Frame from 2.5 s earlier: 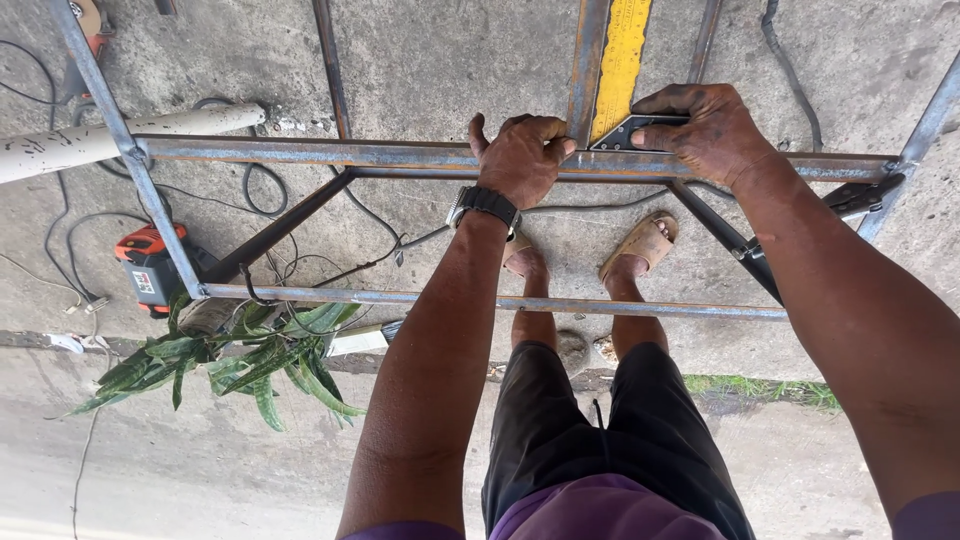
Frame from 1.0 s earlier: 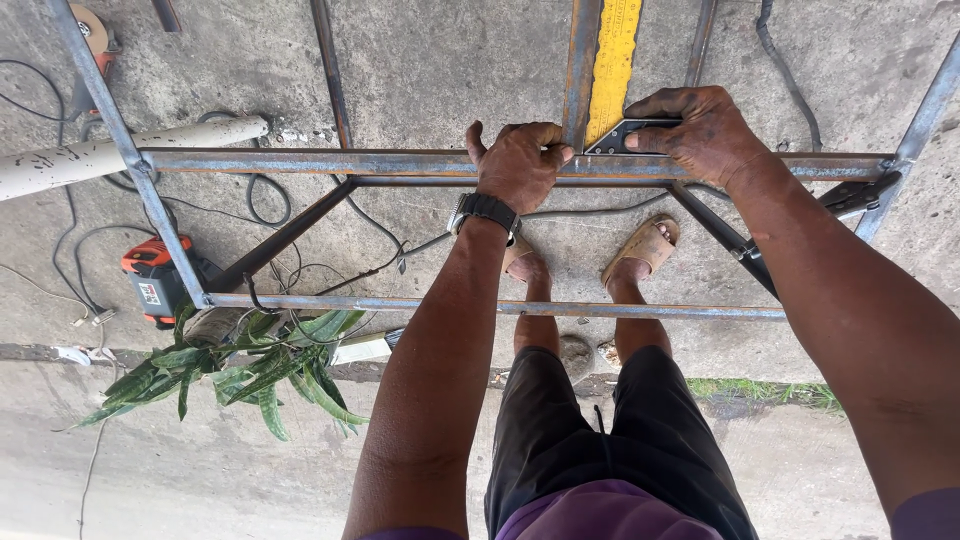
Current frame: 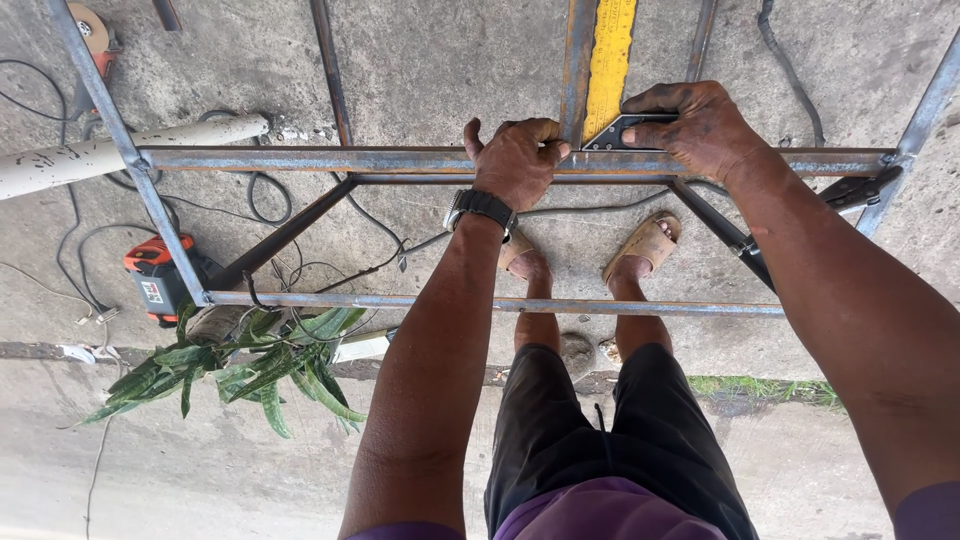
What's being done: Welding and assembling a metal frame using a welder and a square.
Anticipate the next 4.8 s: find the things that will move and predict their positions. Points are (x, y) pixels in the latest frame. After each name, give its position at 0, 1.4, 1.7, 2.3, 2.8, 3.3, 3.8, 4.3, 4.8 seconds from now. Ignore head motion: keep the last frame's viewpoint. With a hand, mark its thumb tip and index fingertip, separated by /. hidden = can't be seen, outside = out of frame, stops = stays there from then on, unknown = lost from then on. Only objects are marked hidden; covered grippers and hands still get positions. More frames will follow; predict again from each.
yellow try square with black handle: (607, 78) (603, 70) (611, 67) (813, 199) (787, 292) (885, 352) outside outside (696, 400)
left hand: (563, 145)/(561, 158) (557, 147)/(557, 158) (558, 148)/(558, 159) (562, 152)/(563, 160) (556, 146)/(540, 112) (641, 421)/(630, 401) outside outside (788, 448)/(756, 427)
right hand: (625, 141)/(624, 108) (621, 141)/(618, 110) (626, 134)/(626, 103) (746, 282)/(758, 260) (728, 364)/(744, 343) (809, 424)/(833, 402) (941, 482)/outside outside (744, 494)/(765, 478)

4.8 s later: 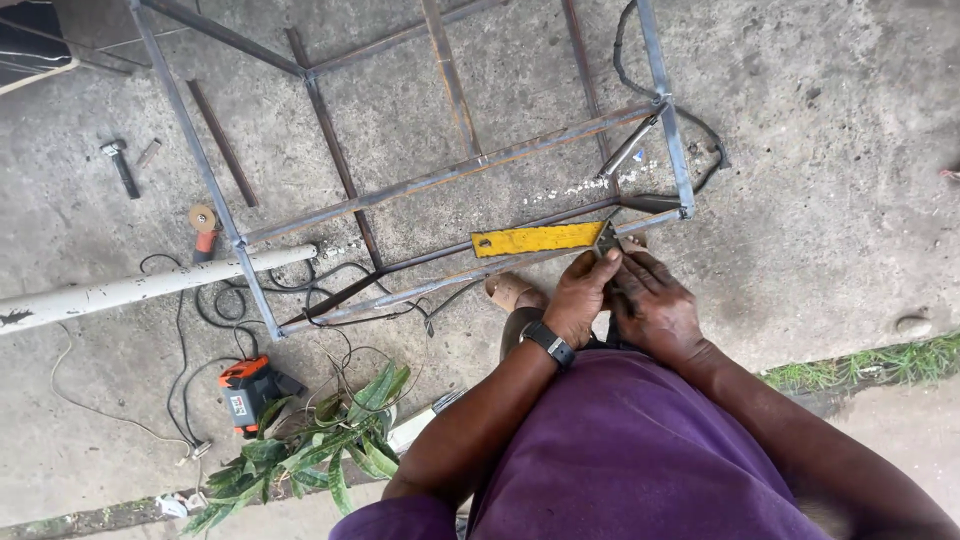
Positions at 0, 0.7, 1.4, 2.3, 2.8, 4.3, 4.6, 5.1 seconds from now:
yellow try square with black handle: (558, 239) (560, 86) (611, 59) (621, 60) (623, 56) (817, 350) (816, 401) (791, 416)
left hand: (625, 248)/(622, 258) (577, 135)/(570, 125) (608, 101)/(605, 94) (615, 103)/(614, 93) (617, 100)/(615, 92) (484, 175)/(477, 176) (472, 163)/(462, 158) (477, 168)/(471, 168)
right hand: (612, 287)/(610, 264) (745, 303)/(751, 285) (809, 333)/(810, 329) (799, 323)/(799, 320) (795, 324)/(794, 321) (770, 376)/(775, 357) (770, 422)/(775, 425) (747, 438)/(752, 426)

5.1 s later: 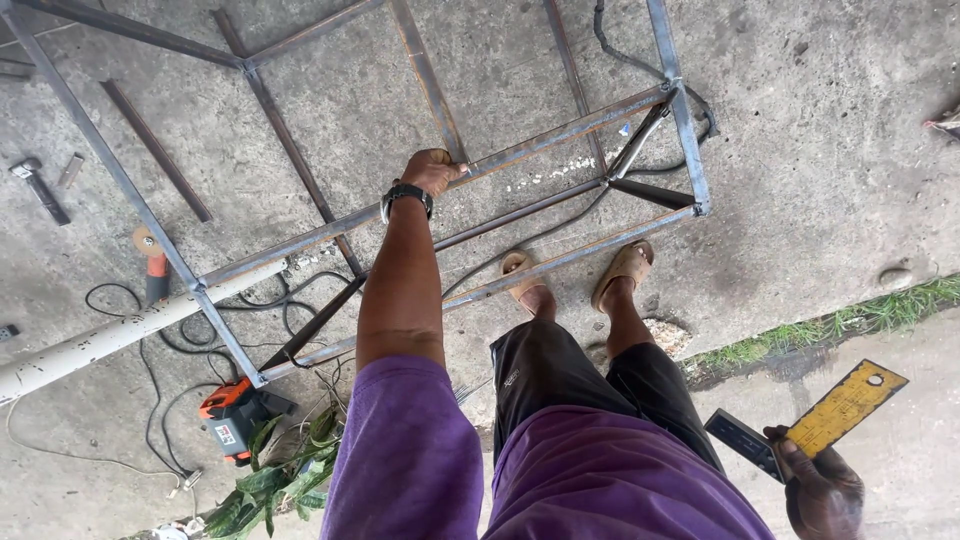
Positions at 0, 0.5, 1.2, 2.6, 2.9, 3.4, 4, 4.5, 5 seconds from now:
yellow try square with black handle: (830, 422) (803, 366) (714, 197) (825, 232) (761, 247) (798, 227) (638, 319) (660, 300) (695, 281)
left hand: (467, 170)/(460, 171) (465, 168)/(460, 169) (454, 352)/(452, 348) (701, 312)/(693, 288) (780, 353)/(769, 278) (818, 316)/(795, 257) (566, 350)/(580, 342) (433, 275)/(435, 270) (558, 335)/(562, 328)
right hand: (784, 447)/(787, 433) (770, 396)/(768, 386) (701, 227)/(708, 218) (835, 262)/(843, 241) (777, 271)/(775, 248) (832, 250)/(791, 225) (605, 338)/(598, 323) (600, 313)/(601, 314) (692, 344)/(692, 328)

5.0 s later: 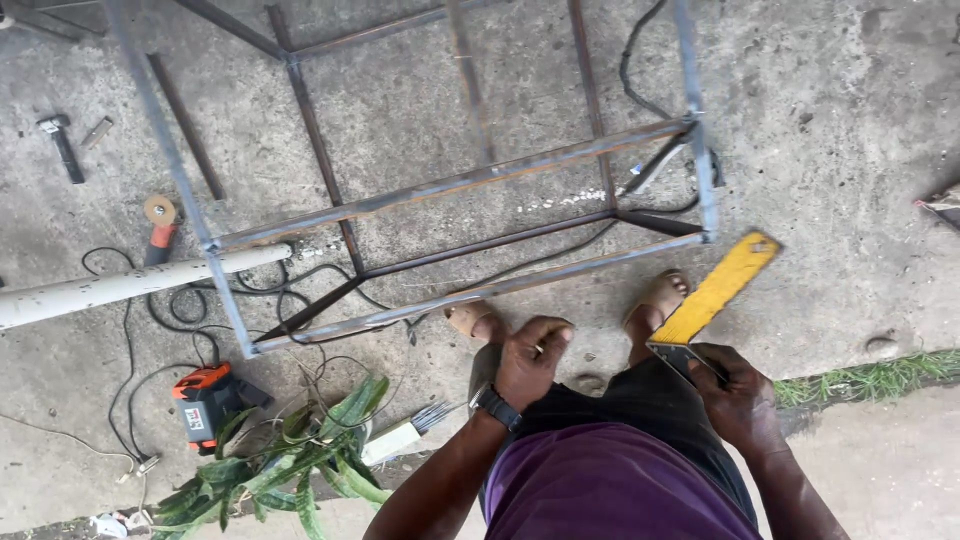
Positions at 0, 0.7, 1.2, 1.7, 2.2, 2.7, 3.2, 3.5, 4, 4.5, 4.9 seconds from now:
yellow try square with black handle: (705, 303) outside outside outside outside outside outside outside outside stops
left hand: (571, 333)/(574, 328) outside outside outside outside outside outside outside outside outside outside
right hand: (697, 364)/(697, 349) outside outside outside outside outside outside outside outside outside outside

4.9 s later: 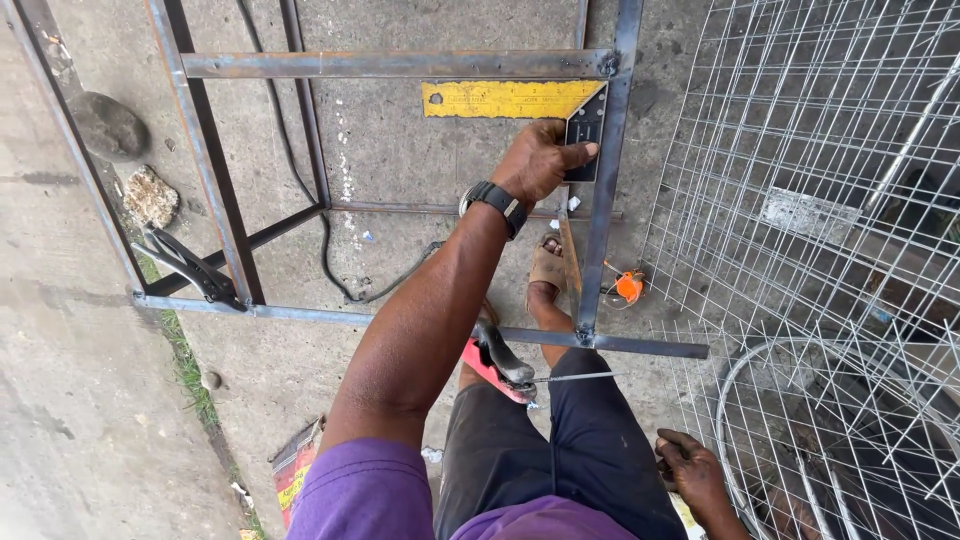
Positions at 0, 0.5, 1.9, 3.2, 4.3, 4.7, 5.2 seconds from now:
yellow try square with black handle: (531, 100) (531, 101) (264, 324) (403, 360) (547, 375) (516, 332) (516, 332)
red welding electrode holder with cable: (497, 366) (497, 366) (497, 366) (563, 417) outside outside (92, 524)
left hand: (596, 147)/(592, 142) (597, 145)/(594, 143) (286, 432)/(288, 425) (369, 431)/(368, 422) (451, 466)/(470, 435) (255, 432)/(265, 424) outside
right hand: (659, 442)/(657, 432) (659, 438)/(656, 429) (567, 489)/(572, 476) (496, 403)/(521, 395) outside outside (48, 491)/(56, 491)

